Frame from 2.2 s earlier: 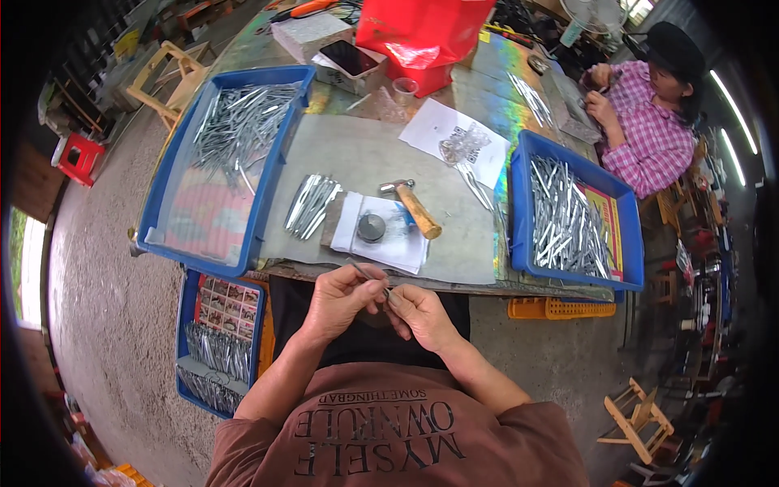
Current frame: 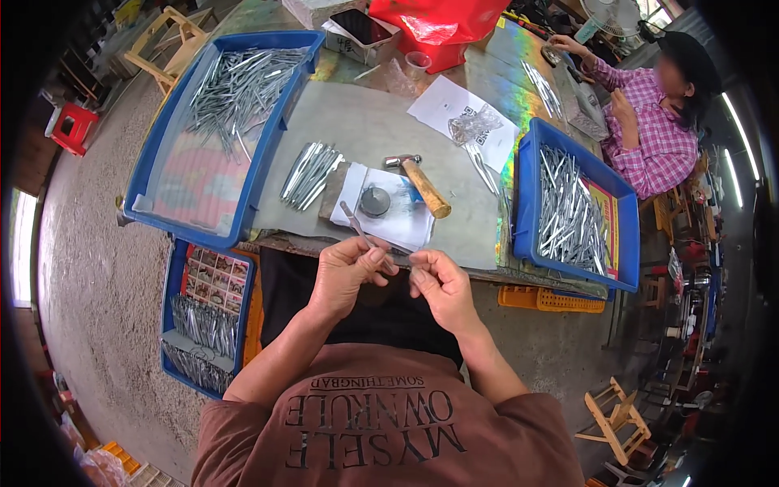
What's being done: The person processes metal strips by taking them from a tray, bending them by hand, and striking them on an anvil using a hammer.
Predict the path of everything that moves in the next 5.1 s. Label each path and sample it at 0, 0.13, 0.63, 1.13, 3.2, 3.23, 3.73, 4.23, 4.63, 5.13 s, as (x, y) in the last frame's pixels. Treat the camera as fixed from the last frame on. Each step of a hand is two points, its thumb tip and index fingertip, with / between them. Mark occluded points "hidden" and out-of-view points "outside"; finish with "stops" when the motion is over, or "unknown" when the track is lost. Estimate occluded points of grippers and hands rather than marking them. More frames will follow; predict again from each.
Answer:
wooden-handled ball-peen hammer: (421, 184) (421, 184) (421, 184) (421, 184) (421, 184) (421, 184) (434, 167) (474, 178) (597, 136) (592, 149)
thin silver metal strip: (364, 235) (362, 236) (366, 242) (361, 241) (367, 175) (367, 174) (386, 186) (393, 189) (396, 189) (401, 190)
left hand: (382, 250)/(388, 253) (378, 248)/(385, 250) (382, 253)/(388, 254) (375, 249)/(379, 247) (379, 183)/(381, 184) (379, 183)/(381, 184) (392, 192)/(390, 188) (394, 194)/(390, 192) stops
right hand: (418, 269)/(414, 260) (406, 275)/(407, 262) (403, 275)/(408, 263) (401, 260)/(408, 247) (461, 195)/(458, 191) (457, 191)/(454, 187) (433, 186)/(435, 158) (489, 233)/(492, 188) (558, 224)/(575, 164) (557, 226)/(565, 172)

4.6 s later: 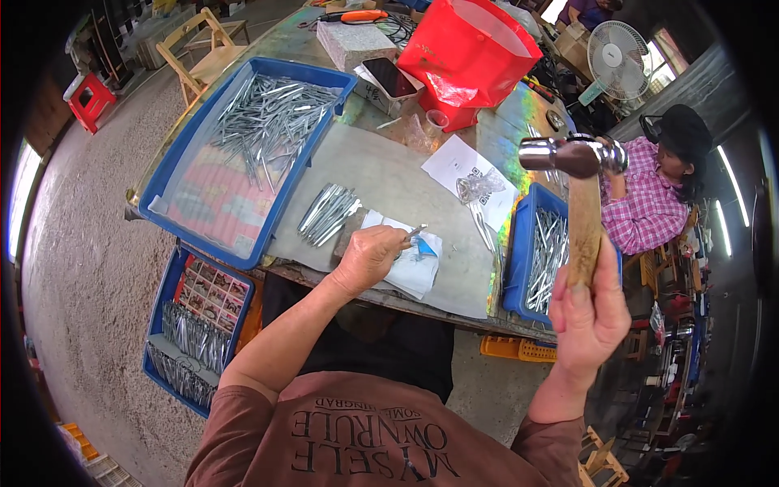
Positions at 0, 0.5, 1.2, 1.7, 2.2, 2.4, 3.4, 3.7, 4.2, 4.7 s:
wooden-handled ball-peen hammer: (584, 213) (579, 223) (504, 226) (494, 231) (436, 242) (431, 238) stops
thin silver metal strip: (407, 237) (411, 239) (408, 239) (409, 235) (359, 204) (326, 212) (316, 203) hidden hidden hidden
left hand: (407, 243)/(403, 242) (406, 244)/(402, 243) (406, 245)/(402, 244) (406, 244)/(403, 241) (370, 220)/(370, 220) (331, 229)/(331, 230) (321, 222)/(314, 220) (278, 180)/(273, 178) (259, 181)/(250, 176) (247, 185)/(243, 191)
right hand: (547, 279)/(565, 232) (546, 281)/(556, 238) (530, 283)/(534, 239) (510, 281)/(516, 243) (447, 257)/(442, 233) (443, 239)/(430, 225) (469, 267)/(453, 256) (471, 273)/(455, 264) (464, 278)/(447, 271) (460, 285)/(443, 283)

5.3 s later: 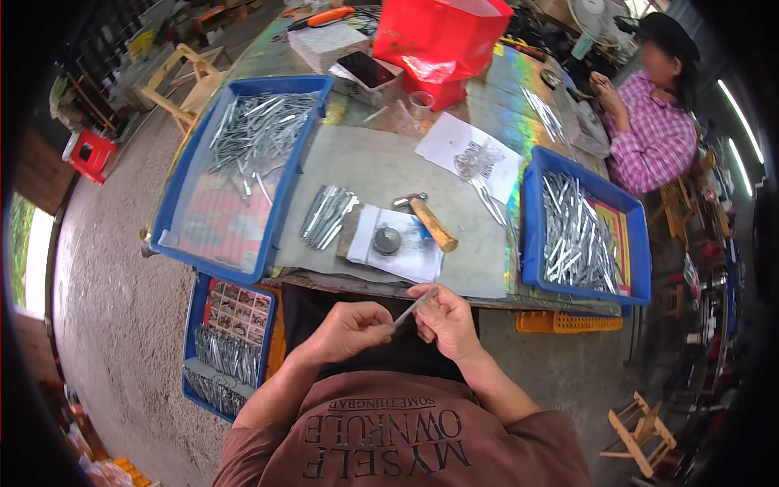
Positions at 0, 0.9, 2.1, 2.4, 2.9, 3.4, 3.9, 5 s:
thin silver metal strip: (409, 312) (401, 320) (407, 292) (407, 296) (403, 295) (376, 275) (379, 280) (363, 266)
left hand: (389, 327)/(390, 327) (403, 334)/(403, 332) (416, 310)/(419, 309) (415, 312)/(414, 315) (412, 311)/(411, 314) (386, 280)/(390, 279) (388, 283)/(392, 281) (371, 264)/(377, 267)
right hand: (424, 300)/(414, 297) (465, 224)/(465, 222) (426, 300)/(425, 305) (420, 305)/(425, 306) (423, 304)/(422, 309) (420, 297)/(416, 311) (419, 297)/(415, 309) (418, 286)/(410, 302)

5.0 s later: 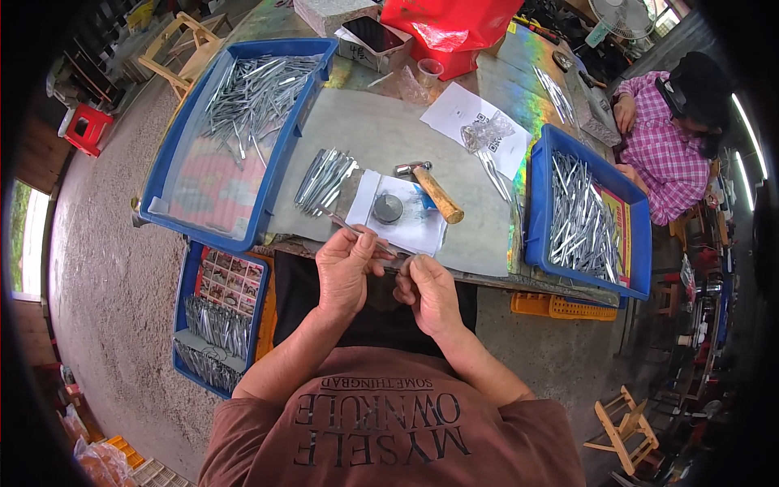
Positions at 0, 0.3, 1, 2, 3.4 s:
wooden-handled ball-peen hammer: (435, 191) (435, 191) (435, 191) (438, 184) (643, 133)
thin silver metal strip: (360, 235) (362, 196) (378, 184) (400, 193) hidden
left hand: (368, 233)/(375, 236) (374, 198)/(378, 202) (390, 190)/(392, 190) (403, 202)/(399, 198) unknown
right hand: (418, 258)/(408, 275) (428, 266)/(416, 280) (437, 274)/(426, 291) (441, 197)/(451, 171) (602, 249)/(639, 178)

